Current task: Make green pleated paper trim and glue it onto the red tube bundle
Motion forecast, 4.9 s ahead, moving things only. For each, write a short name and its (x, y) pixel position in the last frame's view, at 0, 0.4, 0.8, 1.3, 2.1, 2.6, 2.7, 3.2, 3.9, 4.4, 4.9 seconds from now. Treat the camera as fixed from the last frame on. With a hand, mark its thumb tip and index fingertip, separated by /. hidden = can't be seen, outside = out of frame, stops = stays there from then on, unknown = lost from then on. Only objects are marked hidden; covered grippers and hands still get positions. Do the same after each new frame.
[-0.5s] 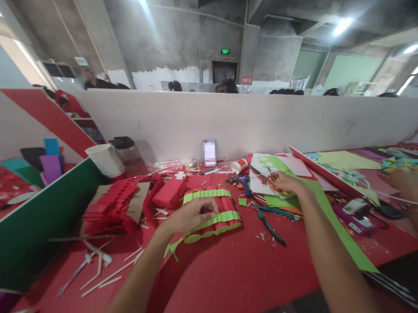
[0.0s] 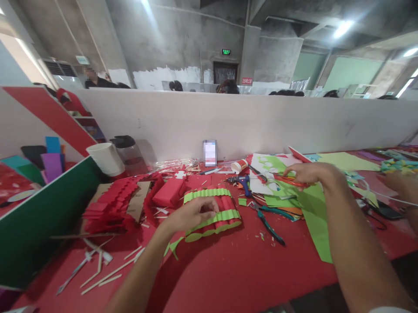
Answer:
red tube bundle with green trim: (214, 213) (214, 213) (214, 212) (214, 209) (208, 203) stops
green pleated paper strip: (219, 216) (219, 216) (220, 212) (220, 209) (211, 201) stops
scissors with yellow and orange handles: (287, 181) (278, 193) (254, 223) (252, 220) (249, 216) (244, 226) (240, 224) (235, 222) (234, 221) (233, 219) (237, 219)
left hand: (220, 215)/(217, 217) (219, 214)/(218, 217) (219, 210)/(219, 213) (220, 207)/(219, 209) (212, 198)/(214, 199) stops

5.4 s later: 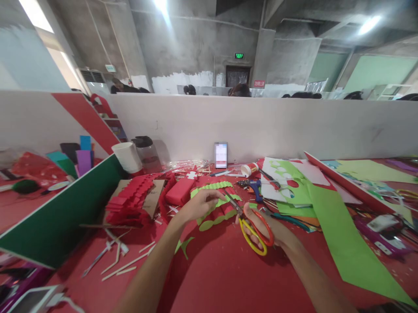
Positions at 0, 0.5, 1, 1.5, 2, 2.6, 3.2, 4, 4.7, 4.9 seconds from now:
red tube bundle with green trim: (217, 206) (217, 206) (217, 205) (219, 205) (219, 205) (219, 205) (221, 203) (217, 200) (214, 198) (214, 197)
scissors with yellow and orange handles: (248, 223) (248, 222) (250, 218) (288, 197) (297, 213) stops
left hand: (219, 201)/(226, 202) (217, 202)/(227, 203) (217, 203)/(226, 205) (223, 201)/(225, 204) (223, 200)/(226, 199) (222, 199)/(224, 197) (218, 197)/(220, 196) (209, 216)/(222, 202) (213, 200)/(214, 201) (215, 200)/(217, 201)
right hand: (243, 205)/(239, 224) (243, 205)/(238, 224) (244, 203)/(240, 220) (290, 203)/(290, 196) (258, 197)/(259, 191) (252, 202)/(252, 201) (241, 200)/(237, 199) (237, 213)/(227, 201) (228, 205)/(225, 205) (227, 203)/(225, 202)

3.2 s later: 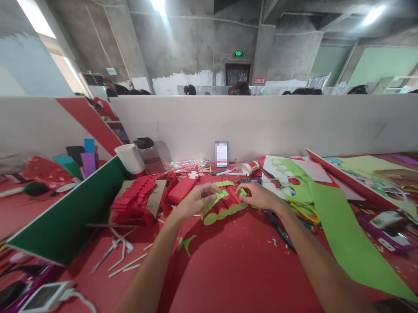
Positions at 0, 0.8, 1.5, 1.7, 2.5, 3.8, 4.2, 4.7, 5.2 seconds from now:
red tube bundle with green trim: (222, 202) (218, 199) (215, 197) stops
left hand: (219, 196)/(221, 195) (210, 214)/(222, 200) (214, 199)/(215, 200) (216, 199)/(218, 200) (218, 201)/(218, 201) (221, 200)/(220, 201) (221, 199)/(219, 202) (221, 198)/(219, 201) (218, 196)/(220, 199)
right hand: (242, 198)/(238, 197) (238, 212)/(228, 200) (229, 204)/(226, 203) (227, 201)/(226, 201) (224, 200)/(221, 197) stops

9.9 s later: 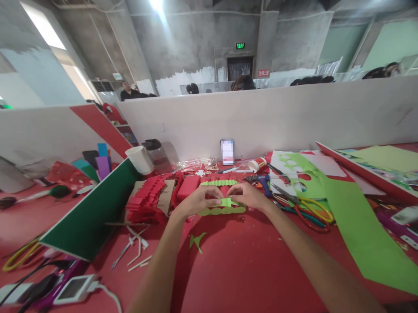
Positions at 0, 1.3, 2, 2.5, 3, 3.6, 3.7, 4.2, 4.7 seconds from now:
red tube bundle with green trim: (221, 197) (220, 199) (229, 185) (233, 183) (234, 188) (233, 214) stops
green pleated paper strip: (226, 203) (225, 201) (231, 192) (238, 183) (234, 179) (236, 223) (238, 224) (236, 222) (235, 218)
left hand: (224, 202)/(223, 202) (222, 197)/(221, 193) (216, 180)/(218, 166) (221, 162)/(223, 155) (210, 191)/(210, 183) (228, 230)/(227, 223) (230, 227)/(227, 224) (230, 220)/(227, 225) (231, 217)/(227, 222)
right hand: (230, 199)/(227, 198) (227, 200)/(225, 197) (240, 178)/(236, 175) (245, 173)/(239, 169) (244, 178)/(240, 176) (238, 218)/(233, 218) (239, 220)/(234, 219) (242, 217)/(237, 217) (252, 199)/(247, 198)

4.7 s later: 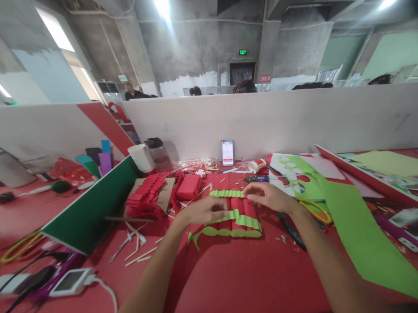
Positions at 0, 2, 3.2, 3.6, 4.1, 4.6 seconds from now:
green pleated paper strip: (233, 216) (215, 208) (212, 203) (213, 204) (212, 207) (212, 209)
scissors with yellow and orange handles: (308, 209) (298, 193) (237, 203) (236, 203) (234, 205) (266, 203)
left hand: (229, 214)/(224, 220) (222, 202)/(225, 196) (219, 198)/(221, 190) (219, 199)/(221, 190) (219, 202)/(223, 192) (220, 205)/(224, 193)
right hand: (250, 197)/(245, 196) (290, 199)/(286, 191) (237, 209)/(244, 213) (235, 206)/(241, 214) (232, 212)/(239, 214) (262, 214)/(258, 206)

